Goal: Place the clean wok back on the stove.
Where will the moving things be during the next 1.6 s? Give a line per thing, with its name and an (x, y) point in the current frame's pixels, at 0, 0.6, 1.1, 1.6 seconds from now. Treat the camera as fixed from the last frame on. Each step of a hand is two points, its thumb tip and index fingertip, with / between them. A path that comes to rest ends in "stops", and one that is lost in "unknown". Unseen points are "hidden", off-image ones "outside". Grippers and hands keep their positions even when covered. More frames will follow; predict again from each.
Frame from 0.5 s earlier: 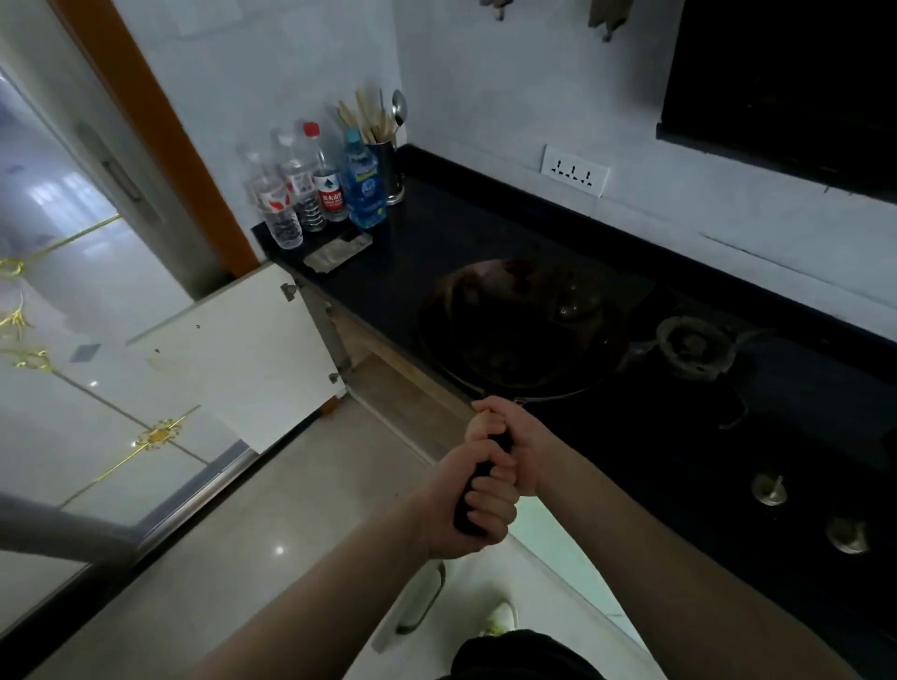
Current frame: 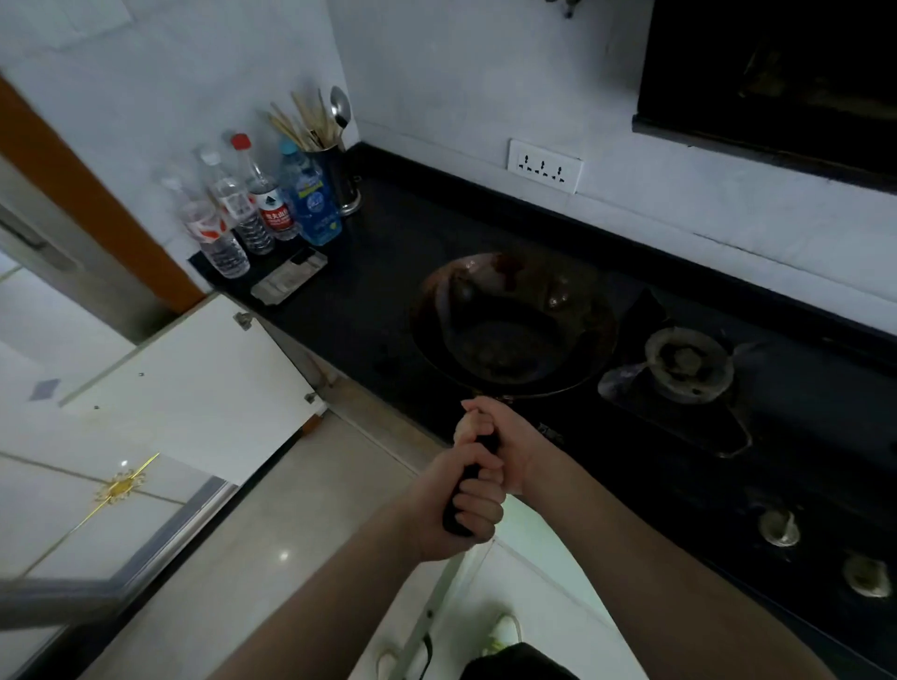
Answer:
dark wok with black handle: (513, 325) (521, 303) (529, 290) (531, 285)
left hand: (503, 468)/(478, 476) (501, 436)/(477, 438) (470, 397)/(473, 424) (455, 375)/(452, 406)
right hand: (460, 404)/(486, 420) (467, 378)/(492, 393) (460, 362)/(478, 377) (471, 349)/(450, 373)

